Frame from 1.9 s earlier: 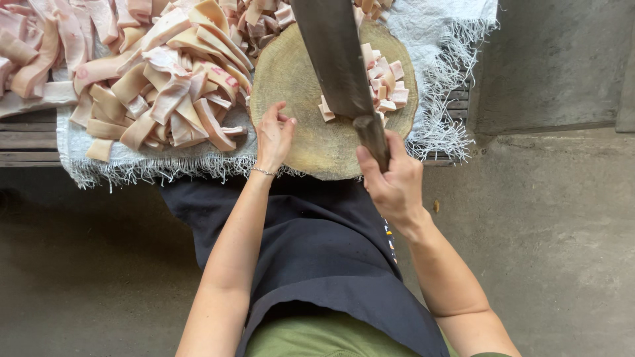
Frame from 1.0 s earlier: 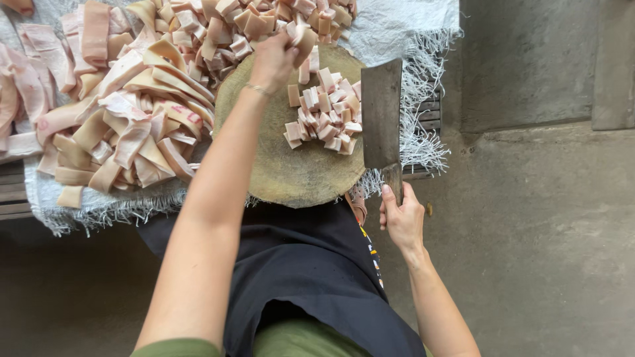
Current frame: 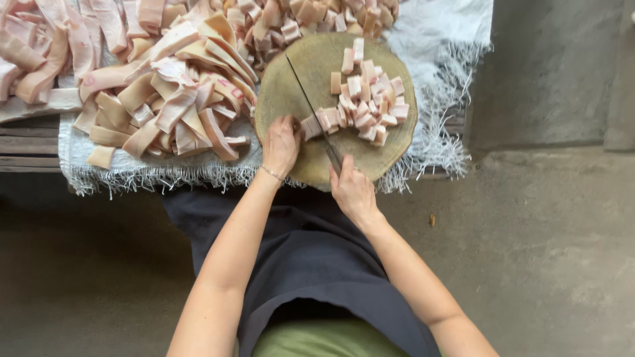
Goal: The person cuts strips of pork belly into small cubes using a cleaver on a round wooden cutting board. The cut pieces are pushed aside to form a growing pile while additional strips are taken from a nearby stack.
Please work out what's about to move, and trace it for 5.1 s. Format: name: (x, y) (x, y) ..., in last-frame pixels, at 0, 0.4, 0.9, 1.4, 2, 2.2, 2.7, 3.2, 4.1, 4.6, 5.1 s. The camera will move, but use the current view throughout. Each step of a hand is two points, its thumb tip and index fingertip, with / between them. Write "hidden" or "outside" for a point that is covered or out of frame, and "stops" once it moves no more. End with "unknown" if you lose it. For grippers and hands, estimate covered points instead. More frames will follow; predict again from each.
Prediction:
metal cleaver: (312, 107) (310, 71) (315, 117) (296, 75) (416, 103) (416, 98) (409, 4) (418, 51) (385, 93) stops
small heap of pork cubes: (369, 97) (369, 97) (369, 97) (369, 97) (364, 89) (376, 80) outside hidden hidden hidden hidden
short pork belly piece: (314, 125) (308, 129) (305, 128) (309, 135) (314, 94) (324, 89) hidden hidden hidden hidden hidden
left hand: (302, 130)/(297, 124) (301, 129)/(298, 124) (299, 129)/(295, 120) (305, 136)/(301, 128) (355, 142)/(331, 100) (380, 121)/(363, 83) (352, 1)/outside (330, 36)/(363, 32) (289, 26)/outside (228, 34)/(215, 9) (234, 29)/(229, 25)
right hand: (330, 163)/(346, 154) (322, 118)/(338, 111) (337, 175)/(347, 169) (315, 131)/(327, 125) (404, 156)/(412, 158) (395, 148)/(401, 151) (392, 54)/(393, 61) (409, 114)/(413, 112) (388, 152)/(400, 144) stops

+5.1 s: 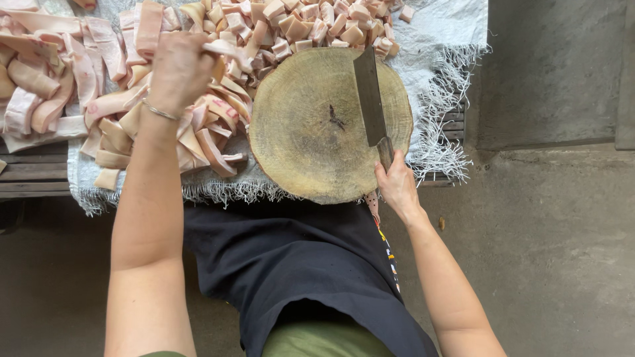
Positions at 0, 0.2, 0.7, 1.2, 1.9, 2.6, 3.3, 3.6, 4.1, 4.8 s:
metal cleaver: (371, 104) (370, 103) (329, 113) (323, 127) (301, 127) (308, 112) (383, 108) (380, 108) (345, 81) (336, 109)
flat pale pork belly strip: (223, 50) (291, 105) (305, 127) (301, 123) (301, 123) (321, 117) (334, 113) (318, 116) (319, 128) (321, 132)
narrow pale pork belly strip: hidden hidden hidden (288, 137) (292, 161) (283, 142) (268, 126) stops
left hand: (213, 56)/(208, 53) (302, 124)/(286, 104) (285, 129)/(276, 117) (276, 136)/(281, 123) (275, 168)/(284, 156) (270, 145)/(272, 135) (322, 97)/(317, 86) (294, 116)/(287, 109) (295, 132)/(291, 128) (304, 132)/(300, 127)
right hand: (377, 162)/(391, 153) (376, 163)/(391, 154) (352, 177)/(361, 172) (338, 184)/(348, 182) (330, 184)/(342, 174) (334, 162)/(345, 153) (385, 166)/(398, 157) (383, 164)/(396, 155) (354, 155)/(367, 146) (355, 163)/(369, 154)

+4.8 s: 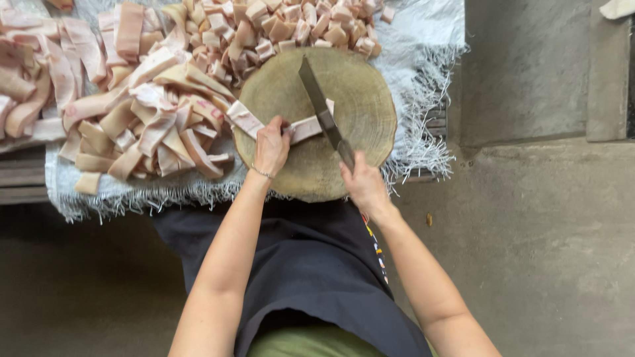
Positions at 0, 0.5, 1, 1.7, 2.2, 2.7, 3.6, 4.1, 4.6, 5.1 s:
metal cleaver: (320, 104) (311, 105) (358, 70) (317, 79) (330, 82) (338, 79) (316, 110) (311, 112) (305, 109) (325, 75)
narrow pale pork belly strip: (254, 127) (254, 127) (254, 127) (254, 127) (267, 127) (271, 116) (292, 135) (299, 133) (301, 131) (305, 130)
left hand: (290, 128)/(286, 123) (295, 127)/(293, 122) (295, 129)/(294, 121) (287, 126)/(285, 116) (263, 106)/(256, 91) (270, 104)/(261, 92) (272, 136)/(268, 132) (282, 135)/(278, 132) (287, 132)/(285, 128) (293, 130)/(290, 128)
right hand: (342, 157)/(355, 148) (332, 159)/(346, 151) (351, 152)/(363, 146) (332, 159)/(346, 154) (346, 153)/(349, 152) (352, 152)/(363, 143) (341, 162)/(351, 159) (333, 166)/(346, 157) (329, 166)/(342, 157) (333, 161)/(346, 150)

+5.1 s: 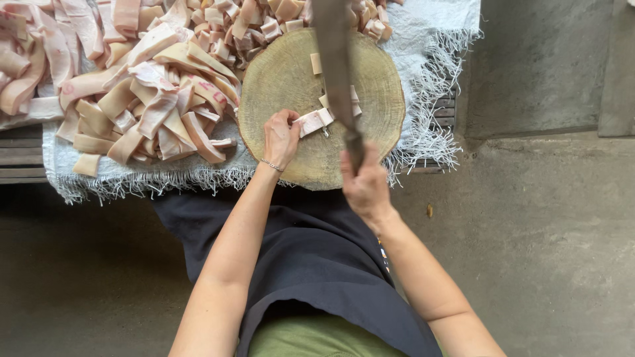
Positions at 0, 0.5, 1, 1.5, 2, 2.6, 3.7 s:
metal cleaver: (336, 64) (349, 58) (309, 102) (380, 86) (308, 115) (356, 102) (328, 92)
narrow pale pork belly strip: (313, 121) (310, 122) (303, 125) (320, 108) hidden hidden hidden
long pink pork belly strip: hidden hidden hidden (158, 107) (163, 109) (217, 85) (297, 124)
left hand: (299, 121)/(296, 118) (299, 114)/(300, 113) (299, 122)/(295, 117) (316, 121)/(315, 103) (158, 118)/(139, 104) (212, 64)/(219, 75) (277, 124)/(271, 125)
right hand: (341, 154)/(354, 143) (366, 144)/(376, 132) (337, 157)/(345, 155) (381, 138)/(380, 142) (342, 169)/(348, 161) (364, 158)/(373, 155) (353, 150)/(363, 148)

